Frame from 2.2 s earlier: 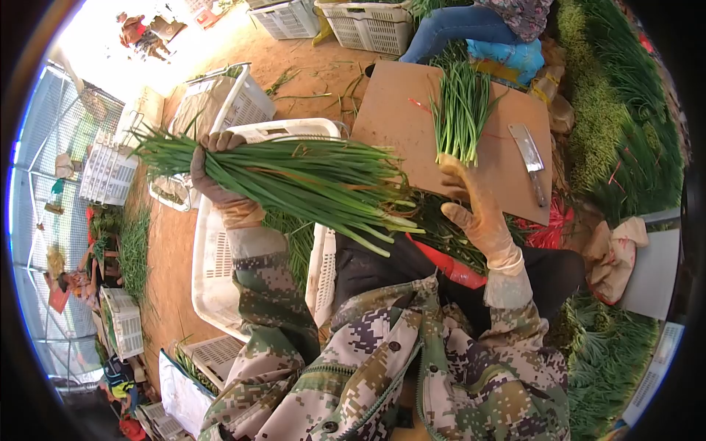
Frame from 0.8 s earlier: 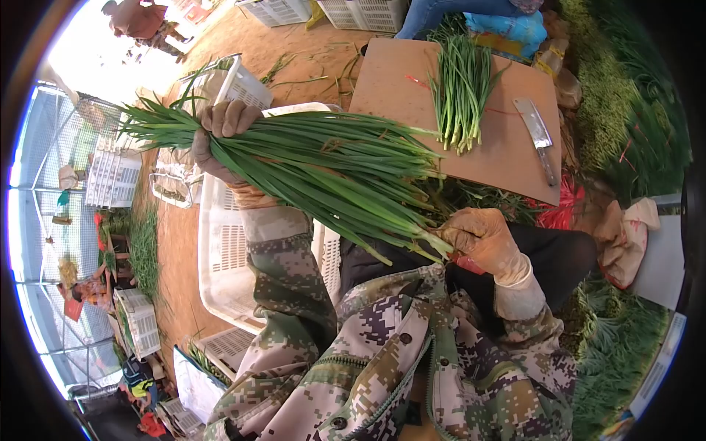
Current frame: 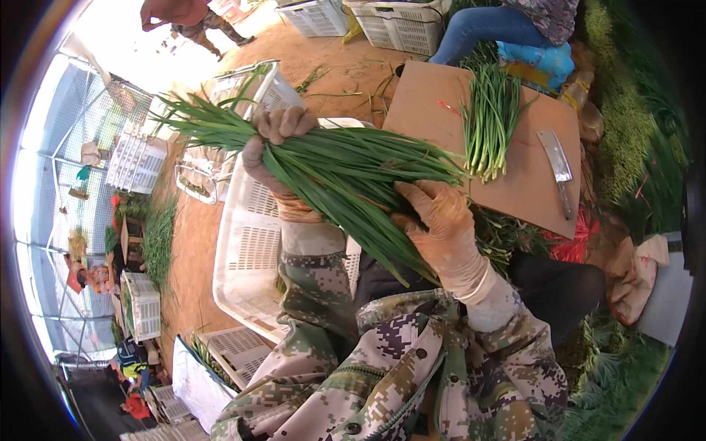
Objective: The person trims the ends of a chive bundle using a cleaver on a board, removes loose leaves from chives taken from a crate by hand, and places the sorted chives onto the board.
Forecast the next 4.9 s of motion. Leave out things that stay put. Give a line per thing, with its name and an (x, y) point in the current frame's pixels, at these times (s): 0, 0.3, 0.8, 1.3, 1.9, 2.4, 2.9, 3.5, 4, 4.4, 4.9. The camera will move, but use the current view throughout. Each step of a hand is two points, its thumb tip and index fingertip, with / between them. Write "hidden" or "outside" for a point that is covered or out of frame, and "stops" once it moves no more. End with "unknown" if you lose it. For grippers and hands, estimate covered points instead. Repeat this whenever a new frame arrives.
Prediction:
bunch of long green chives: (331, 171) (328, 167) (324, 162) (332, 160) (346, 166) (344, 159) (345, 156) (345, 164) (339, 165) (346, 163) (345, 161)
left hand: (254, 142)/(261, 142) (269, 141)/(277, 135) (291, 132)/(297, 123) (301, 128)/(313, 124) (304, 133)/(311, 125) (323, 125)/(332, 121) (327, 116)/(339, 113) (326, 117)/(335, 111) (318, 115)/(332, 119) (332, 115)/(347, 110) (328, 117)/(344, 112)
right hand: (400, 218)/(402, 186) (405, 193)/(401, 170) (392, 190)/(393, 159) (387, 185)/(390, 161) (434, 184)/(433, 167) (398, 169)/(394, 152) (406, 158)/(401, 142) (405, 163)/(390, 136) (388, 180)/(373, 149) (398, 166)/(384, 149) (382, 150)/(374, 154)

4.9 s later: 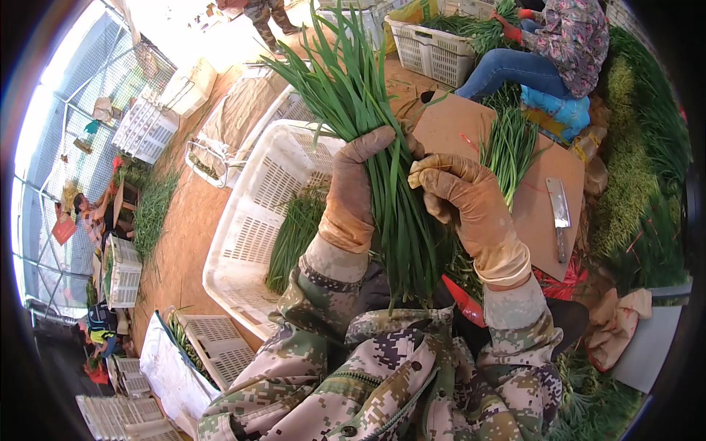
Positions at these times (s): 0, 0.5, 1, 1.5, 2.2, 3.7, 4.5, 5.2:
bunch of long green chives: (388, 176) (381, 177) (350, 182) (360, 179) (352, 184) (357, 182) (360, 199) (365, 197)
left hand: (382, 132)/(397, 131) (373, 139)/(394, 139) (280, 129)/(297, 127) (300, 127)/(323, 129) (262, 121)/(265, 122) (251, 109)/(259, 107) (257, 131)/(266, 128) (259, 139)/(262, 125)
right hand: (427, 174)/(417, 175) (435, 147)/(419, 155) (474, 276)/(476, 268) (413, 210)/(424, 200) (479, 288)/(481, 284) (465, 287)/(470, 282) (460, 204)/(451, 204) (476, 228)/(474, 210)

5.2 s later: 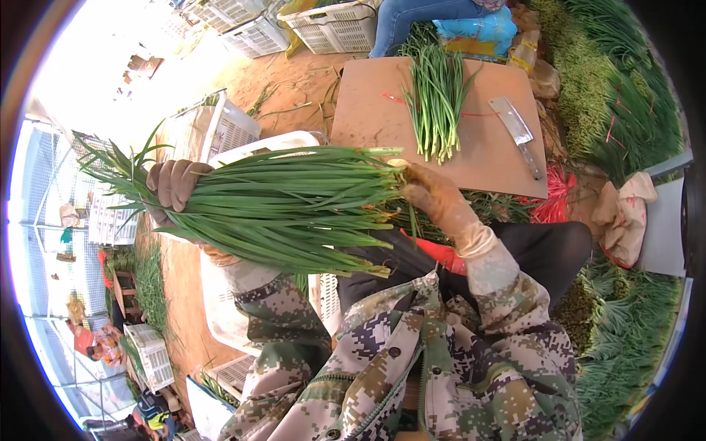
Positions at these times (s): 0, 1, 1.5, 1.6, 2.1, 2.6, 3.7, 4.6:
bunch of long green chives: (265, 207) (263, 213) (261, 212) (262, 212) (258, 216) (261, 222) (253, 230) (267, 216)
left hand: (151, 205)/(152, 191) (156, 212)/(157, 198) (155, 218)/(155, 202) (151, 210)/(156, 204) (146, 208)/(166, 219) (154, 226)/(170, 228) (120, 230)/(139, 238) (152, 192)/(168, 208)
right hand: (403, 186)/(400, 166) (452, 232)/(461, 231) (441, 178)/(441, 173) (425, 173)/(424, 161) (393, 173)/(392, 171) (398, 178)/(380, 173) (459, 238)/(467, 228) (400, 185)/(394, 174)

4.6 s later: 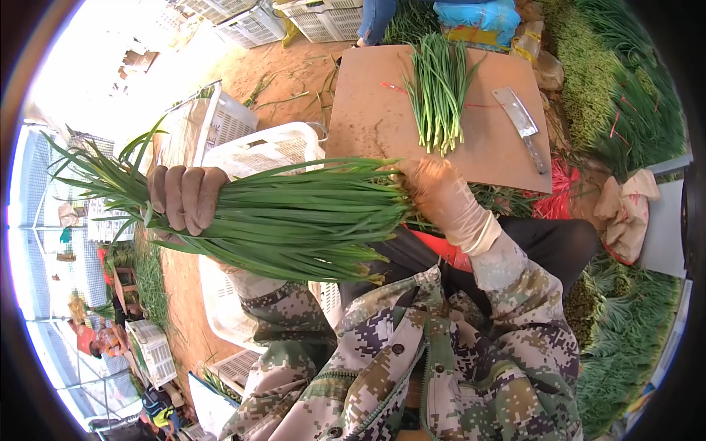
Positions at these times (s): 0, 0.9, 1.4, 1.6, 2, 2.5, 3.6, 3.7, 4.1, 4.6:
bunch of long green chives: (265, 218) (267, 210) (257, 221) (266, 219) (263, 217) (269, 200) (265, 178) (266, 177) (260, 172) (265, 167)
left hand: (143, 198)/(160, 215) (142, 203)/(148, 197) (140, 229)/(143, 212) (142, 229)/(145, 210) (140, 211)/(143, 200) (146, 178)/(149, 173) (139, 160)/(143, 156) (142, 154)/(148, 155) (144, 142)/(155, 137) (167, 122)/(183, 117)
right hand: (403, 180)/(397, 169) (394, 200)/(384, 176) (451, 183)/(446, 182) (400, 178)/(391, 178) (457, 227)/(460, 220) (383, 224)/(383, 221) (409, 241)/(373, 221) (391, 260)/(371, 229) (398, 244)/(389, 251) (417, 245)/(412, 254)

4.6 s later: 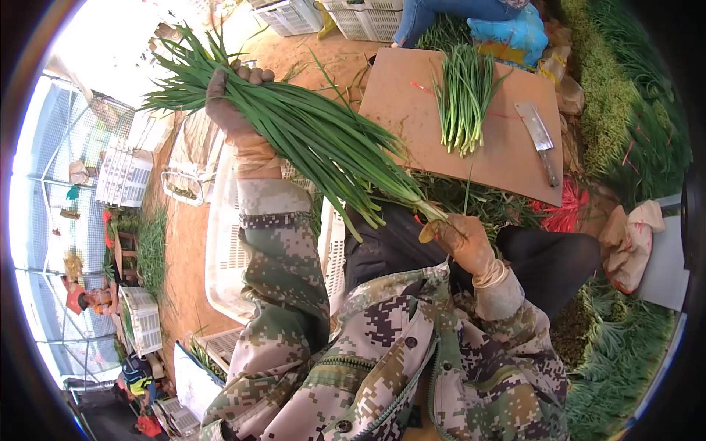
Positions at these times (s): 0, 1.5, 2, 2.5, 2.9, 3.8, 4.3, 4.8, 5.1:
bunch of long green chives: (300, 130) (308, 110) (316, 104) (311, 95) (313, 93) (322, 100) (329, 103) (387, 65) (404, 69)
left hand: (214, 72)/(231, 70) (233, 44)/(246, 45) (245, 38)/(258, 40) (223, 44)/(234, 42) (228, 44)/(238, 46) (250, 48)/(261, 51) (260, 39)/(271, 43) (372, 14)/(385, 29) (388, 13)/(409, 18)
right hand: (434, 224)/(427, 234) (423, 164)/(417, 164) (455, 181)/(452, 187) (427, 184)/(417, 164) (436, 161)/(419, 143) (425, 255)/(412, 254) (441, 162)/(468, 109) (378, 129)/(401, 72) (400, 132)/(405, 100)

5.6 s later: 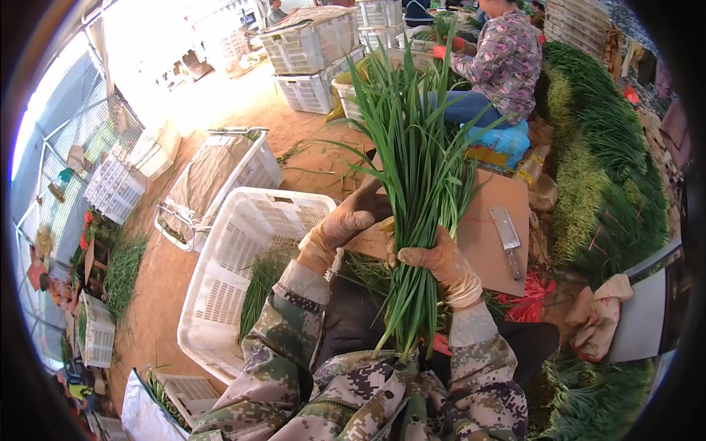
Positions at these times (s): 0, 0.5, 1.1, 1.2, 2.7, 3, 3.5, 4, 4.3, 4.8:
bunch of long green chives: (416, 209) (404, 212) (407, 204) (410, 203) (376, 253) (367, 266) (367, 267) (364, 265) stops
left hand: (367, 219)/(398, 177) (416, 238)/(427, 173) (428, 240)/(438, 217) (429, 243)/(439, 220) (329, 209)/(335, 206) (324, 232)/(329, 229) (318, 244)/(324, 241) (318, 240)/(323, 237) stops
right hand: (400, 254)/(393, 229) (393, 266)/(383, 244) (447, 242)/(448, 216) (487, 221)/(491, 199) (443, 281)/(449, 266) (425, 286)/(423, 282) (483, 290)/(476, 286) (417, 282)/(438, 266) (409, 289)/(436, 277) (409, 282)/(429, 265)

